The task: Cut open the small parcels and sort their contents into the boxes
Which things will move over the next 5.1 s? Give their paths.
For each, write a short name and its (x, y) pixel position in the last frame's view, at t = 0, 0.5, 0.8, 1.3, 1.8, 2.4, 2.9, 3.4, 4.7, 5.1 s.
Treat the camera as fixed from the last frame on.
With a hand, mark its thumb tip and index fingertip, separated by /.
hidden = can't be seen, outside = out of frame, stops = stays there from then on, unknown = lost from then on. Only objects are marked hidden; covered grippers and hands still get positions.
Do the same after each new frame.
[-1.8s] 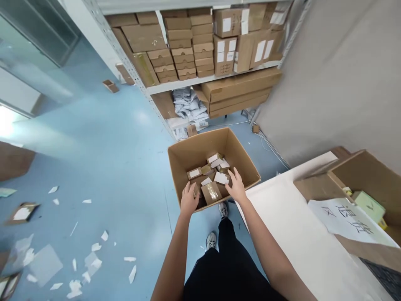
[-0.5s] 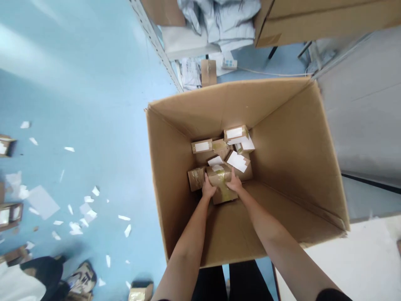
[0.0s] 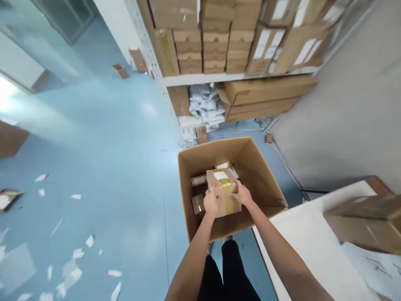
small taped cardboard parcel: (224, 191) (312, 226) outside outside outside outside outside outside outside outside
left hand: (218, 197)/(214, 184) (296, 244)/(300, 222) outside outside outside/(378, 300) outside outside outside outside outside
right hand: (231, 194)/(234, 180) (324, 257)/(344, 241) outside outside outside outside outside outside outside outside

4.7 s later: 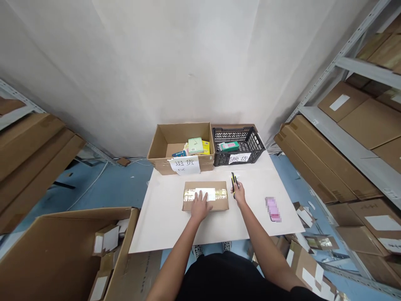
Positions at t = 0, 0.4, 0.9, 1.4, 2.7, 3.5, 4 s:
yellow and black utility knife: (235, 182) (233, 197) (231, 198) (237, 199) (239, 185) (237, 197) (238, 200)
right hand: (234, 182)/(234, 182) (232, 194)/(231, 196) (232, 199)/(232, 200) (232, 200)/(234, 201) (237, 187)/(237, 184) (236, 197)/(234, 196) (237, 203)/(234, 200)

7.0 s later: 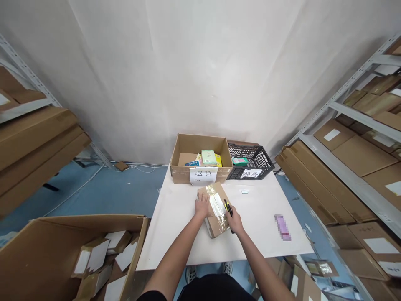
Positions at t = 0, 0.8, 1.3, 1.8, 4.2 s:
yellow and black utility knife: (229, 210) (218, 201) (238, 235) (245, 211) (238, 193)
left hand: (214, 218)/(209, 196) (217, 220)/(211, 200) (217, 219)/(211, 199) (219, 215)/(208, 201) (202, 218)/(204, 216)
right hand: (225, 211)/(226, 208) (217, 208)/(216, 197) (244, 248)/(238, 239) (233, 215)/(246, 207) (233, 192)/(241, 189)

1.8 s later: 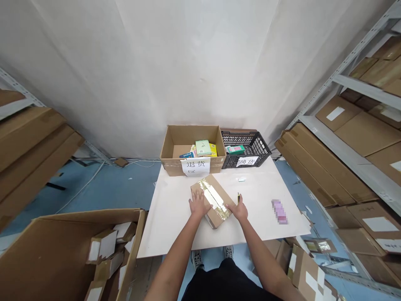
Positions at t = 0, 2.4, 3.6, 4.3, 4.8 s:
small taped cardboard parcel: (213, 200) (214, 196) (228, 193) (234, 196) (234, 196)
yellow and black utility knife: (239, 199) (233, 181) (260, 202) (262, 199) (263, 207)
left hand: (213, 204)/(202, 191) (196, 208)/(198, 206) (238, 202)/(234, 192) (249, 209)/(239, 195) (246, 208)/(237, 195)
right hand: (227, 204)/(240, 195) (227, 181)/(235, 177) (259, 204)/(257, 197) (260, 201)/(257, 193) (261, 210)/(258, 202)

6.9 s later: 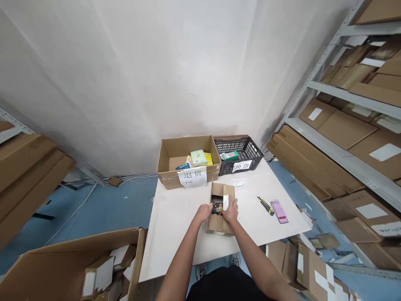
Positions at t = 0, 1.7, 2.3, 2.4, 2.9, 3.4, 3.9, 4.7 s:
small taped cardboard parcel: (221, 208) (216, 211) (202, 208) (199, 208) (180, 214) (175, 216) stops
black book with colorful 365 cover: (217, 207) (213, 217) (214, 208) (216, 205) (219, 215) (221, 210) (223, 212) (242, 184)
thin white wrapping sheet: hidden hidden (209, 195) (212, 189) (227, 202) (228, 205) stops
left hand: (212, 203)/(210, 211) (213, 237)/(213, 237) (205, 232)/(203, 234) (200, 231)/(198, 235) (174, 237)/(174, 234) (213, 224)/(217, 217) unknown
right hand: (222, 208)/(231, 195) (212, 218)/(211, 203) (221, 205)/(219, 198) (224, 201)/(223, 194) (228, 219)/(229, 205) (236, 216)/(236, 206) (235, 233)/(227, 219) (252, 187)/(247, 182)

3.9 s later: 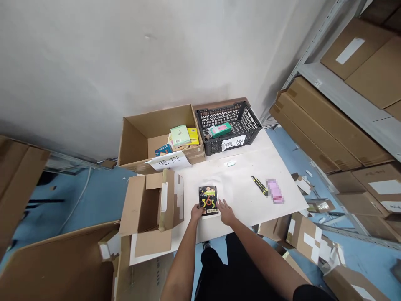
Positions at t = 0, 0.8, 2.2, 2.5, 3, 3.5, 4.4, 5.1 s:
black book with colorful 365 cover: (208, 200) (219, 183) (226, 164) (210, 162) (195, 157) (179, 126) (185, 141) (185, 141)
right hand: (223, 217)/(215, 203) (234, 185)/(230, 175) (245, 189)/(242, 180) (226, 199)/(221, 185) (208, 169)/(207, 159) (190, 134)/(194, 127) (230, 202)/(226, 193) (208, 196)/(211, 189)

